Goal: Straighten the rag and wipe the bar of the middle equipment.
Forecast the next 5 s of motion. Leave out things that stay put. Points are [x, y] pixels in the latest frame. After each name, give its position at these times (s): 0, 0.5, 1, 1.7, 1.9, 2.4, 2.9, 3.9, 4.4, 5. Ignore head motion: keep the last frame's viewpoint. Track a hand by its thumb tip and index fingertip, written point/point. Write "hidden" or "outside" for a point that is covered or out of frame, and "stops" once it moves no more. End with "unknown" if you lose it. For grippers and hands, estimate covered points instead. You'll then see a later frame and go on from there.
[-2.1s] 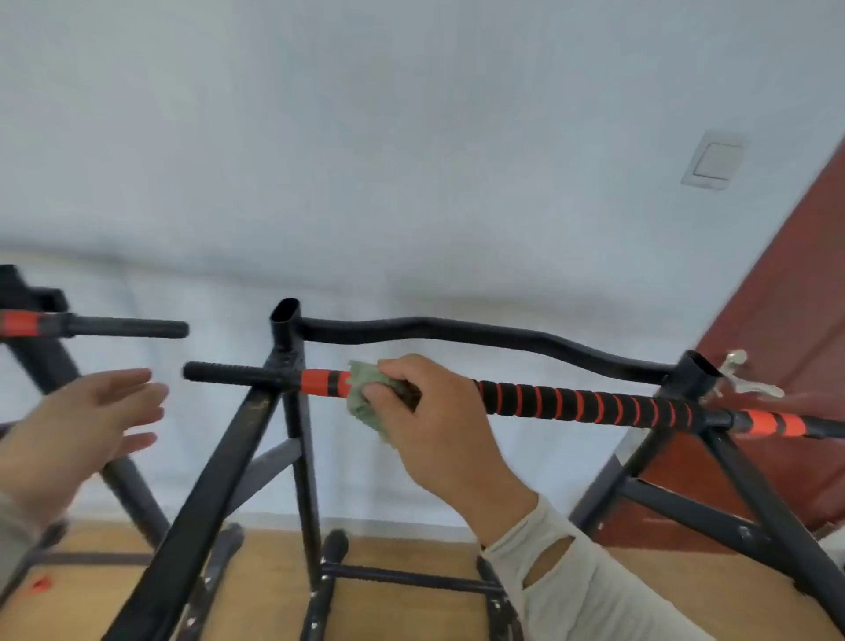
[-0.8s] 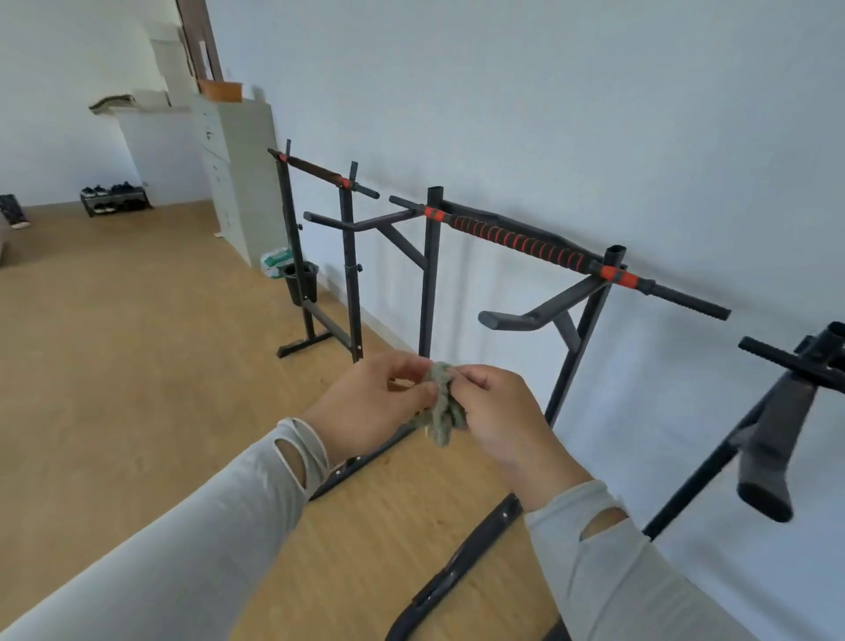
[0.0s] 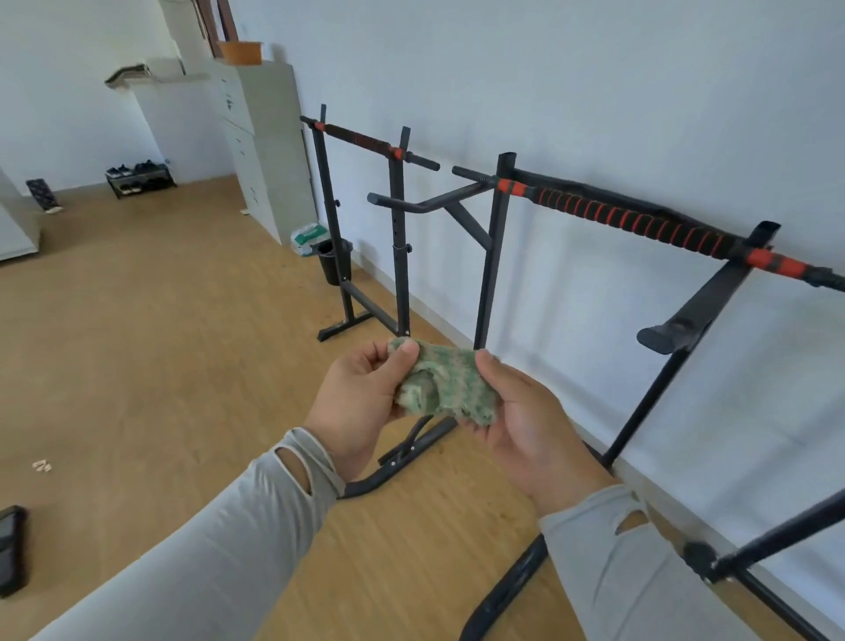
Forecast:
green rag: [444, 382] [445, 311] [472, 305] [445, 260] [460, 243] [559, 206] [640, 210] outside [840, 277] [829, 266]
left hand: [413, 344]/[418, 357] [430, 275]/[441, 293] [455, 287]/[467, 295] [438, 253]/[453, 235] [457, 227]/[457, 224] [557, 169]/[563, 182] [633, 185]/[641, 195] [768, 238]/[772, 239] [724, 280]/[752, 264] [729, 279]/[752, 262]
right hand: [475, 355]/[455, 361] [476, 310]/[467, 312] [509, 271]/[489, 282] [451, 263]/[456, 253] [474, 234]/[474, 245] [586, 191]/[585, 200] [672, 212]/[662, 214] outside [844, 277]/[843, 272] [841, 268]/[827, 279]

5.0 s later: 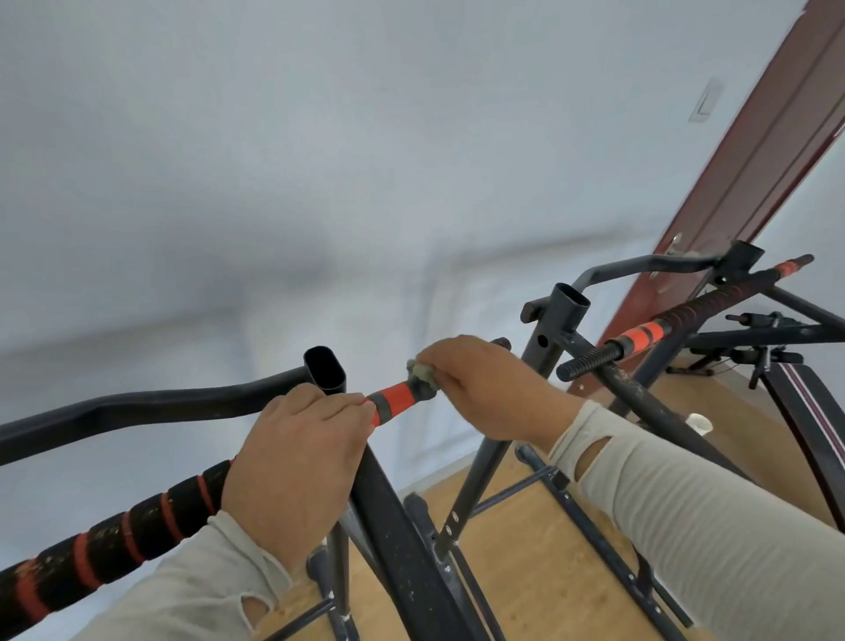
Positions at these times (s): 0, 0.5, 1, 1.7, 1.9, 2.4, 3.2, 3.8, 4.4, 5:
green rag: [422, 373] [448, 378] [476, 320] [520, 303] [479, 343] [439, 378] [476, 350] [467, 367] [464, 363] [506, 366]
left hand: [349, 465]/[353, 428] [352, 460]/[355, 422] [350, 455]/[357, 421] [356, 437]/[357, 416] [353, 448]/[354, 418] [357, 440]/[358, 417] [360, 440]/[356, 417] [350, 456]/[353, 422] [356, 445]/[353, 423] [361, 438]/[356, 422]
right hand: [439, 372]/[434, 388] [458, 379]/[450, 388] [482, 307]/[491, 323] [534, 294]/[540, 318] [482, 330]/[480, 356] [422, 358]/[445, 383] [501, 351]/[489, 360] [472, 343]/[475, 377] [478, 374]/[470, 381] [514, 367]/[516, 354]

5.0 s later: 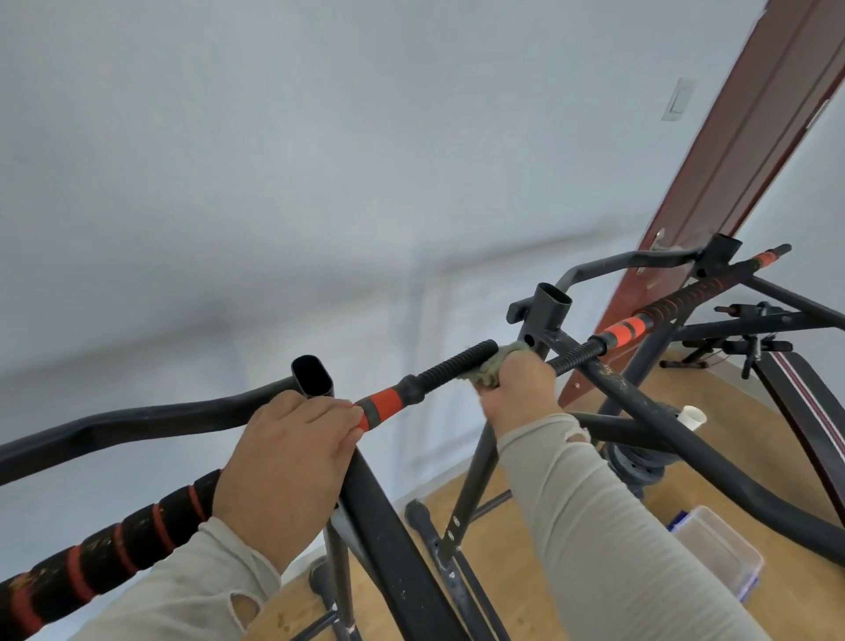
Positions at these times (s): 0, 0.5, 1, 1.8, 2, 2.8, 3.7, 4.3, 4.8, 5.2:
green rag: [492, 366] [394, 372] [394, 355] [164, 453] [201, 479] [211, 454] outside outside [169, 486] [35, 565]
left hand: [349, 444]/[345, 428] [347, 448]/[346, 429] [345, 439]/[353, 430] outside outside outside outside outside outside outside
right hand: [500, 367]/[501, 354] [402, 366]/[413, 389] [396, 324]/[400, 359] [193, 436]/[169, 495] [181, 497]/[192, 490] [245, 454]/[232, 476] outside outside [174, 505]/[176, 522] [35, 591]/[51, 567]

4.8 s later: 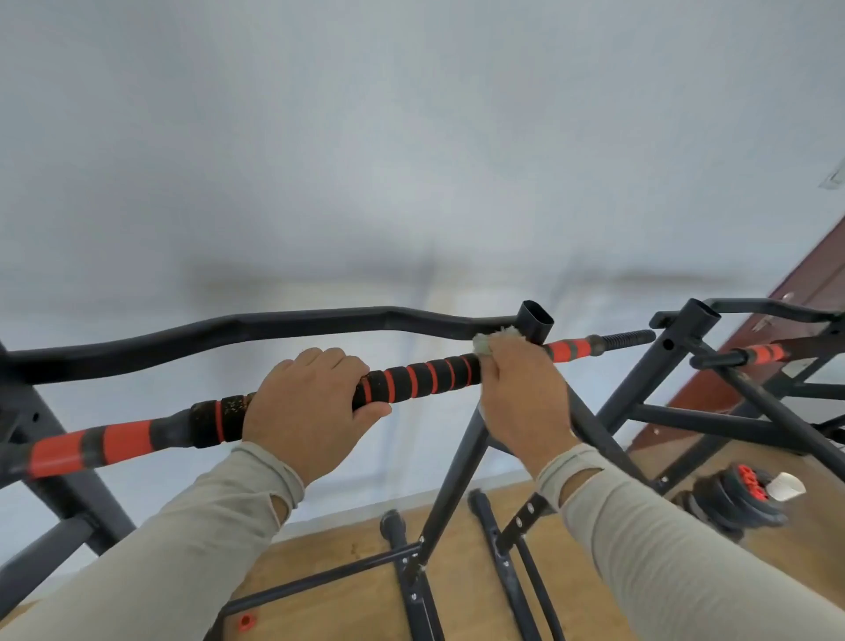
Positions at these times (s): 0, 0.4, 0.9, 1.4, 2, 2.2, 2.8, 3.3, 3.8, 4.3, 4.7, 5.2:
green rag: [488, 342] [425, 360] [416, 360] [388, 364] [202, 403] [303, 377] [215, 398] [225, 397] [325, 370] [379, 360] [272, 383] [228, 412]
left hand: [387, 403]/[359, 384] [370, 399]/[346, 331] [272, 428]/[236, 408] [268, 431]/[238, 408] [226, 442]/[174, 430] [227, 444]/[179, 423] [227, 452]/[170, 379] [223, 444]/[182, 374] [252, 449]/[220, 393] [246, 443]/[204, 401] [246, 445]/[203, 401] [240, 436]/[227, 419]
right hand: [493, 352]/[484, 365] [430, 371]/[425, 366] [416, 361]/[416, 384] [410, 376]/[412, 384] [212, 414]/[212, 419] [324, 380]/[329, 399] [219, 396]/[244, 430] [257, 426]/[236, 417] [330, 374]/[335, 396] [393, 384]/[386, 381] [302, 396]/[292, 409] [249, 425]/[239, 426]

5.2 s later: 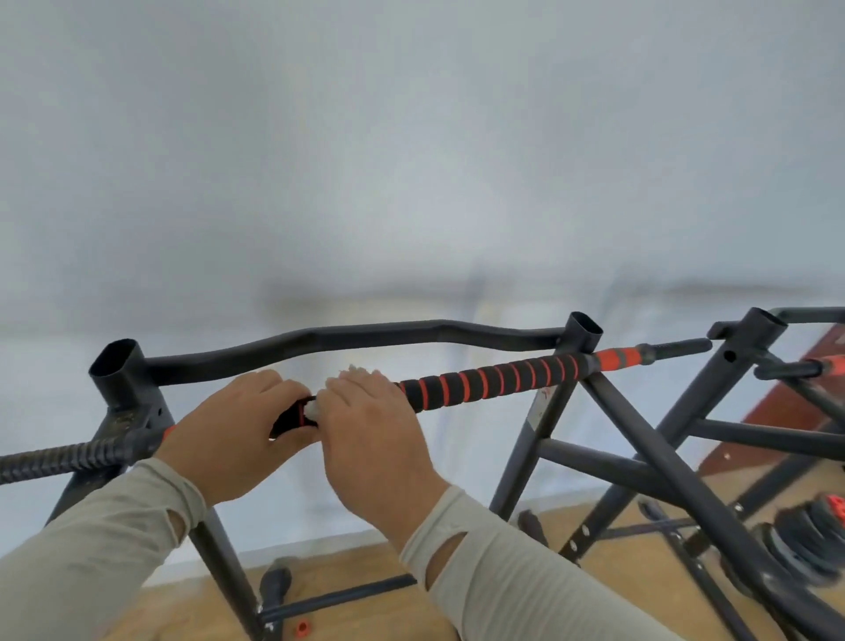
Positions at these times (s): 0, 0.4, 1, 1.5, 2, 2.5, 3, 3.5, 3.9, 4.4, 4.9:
green rag: [314, 407] [534, 348] [553, 348] [454, 359] [416, 363] [533, 345] [297, 372] [541, 345] [314, 373] [541, 342] [346, 367]
black and red barbell bar: [456, 389] [446, 389] [445, 391] [454, 382] [450, 380] [415, 385] [436, 378] [428, 379] [435, 378] [428, 380] [438, 379]
left hand: [325, 426]/[310, 414] [331, 408]/[315, 391] [359, 425]/[335, 408] [356, 400]/[323, 399] [358, 388]/[327, 397] [299, 425]/[278, 398] [286, 413]/[270, 386] [301, 420]/[285, 408] [295, 409]/[278, 390] [292, 390]/[274, 404] [298, 414]/[274, 393]
right hand: [331, 418]/[322, 419] [564, 368]/[537, 364] [572, 369]/[552, 363] [480, 389]/[448, 384] [419, 382]/[407, 385] [548, 367]/[537, 364] [316, 396]/[304, 376] [546, 378]/[531, 375] [320, 399]/[313, 385] [546, 366]/[530, 363] [364, 395]/[347, 379]

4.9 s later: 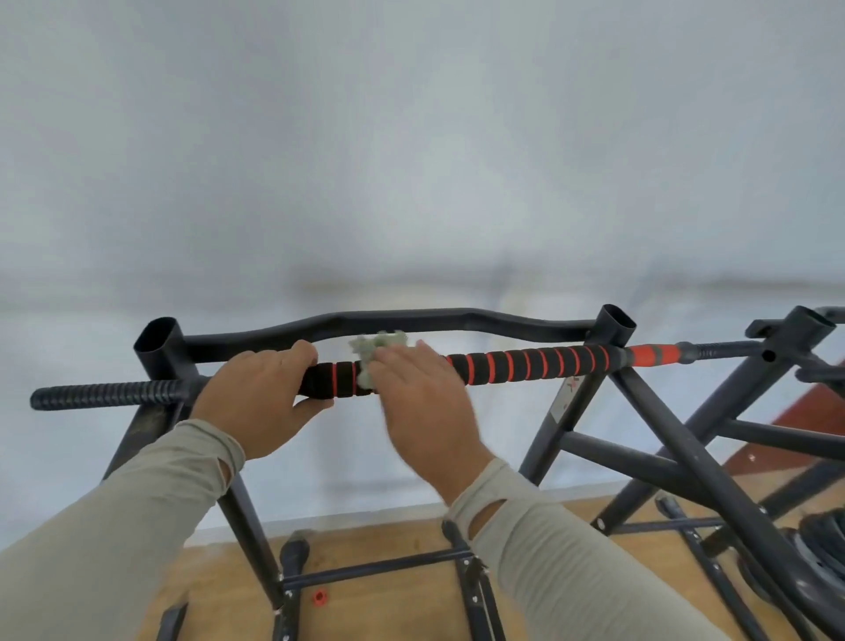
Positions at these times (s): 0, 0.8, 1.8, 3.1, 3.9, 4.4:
green rag: [375, 353] [348, 353] [335, 350] [328, 340] [230, 346] [178, 349]
left hand: [328, 397]/[305, 375] [327, 397]/[309, 376] [317, 395]/[304, 376] [190, 366]/[208, 340] [28, 363]/[20, 366] [45, 389]/[54, 390]
right hand: [392, 381]/[376, 364] [340, 389]/[330, 371] [326, 387]/[317, 369] [335, 335]/[322, 340] [243, 331]/[249, 359] [189, 327]/[197, 355]

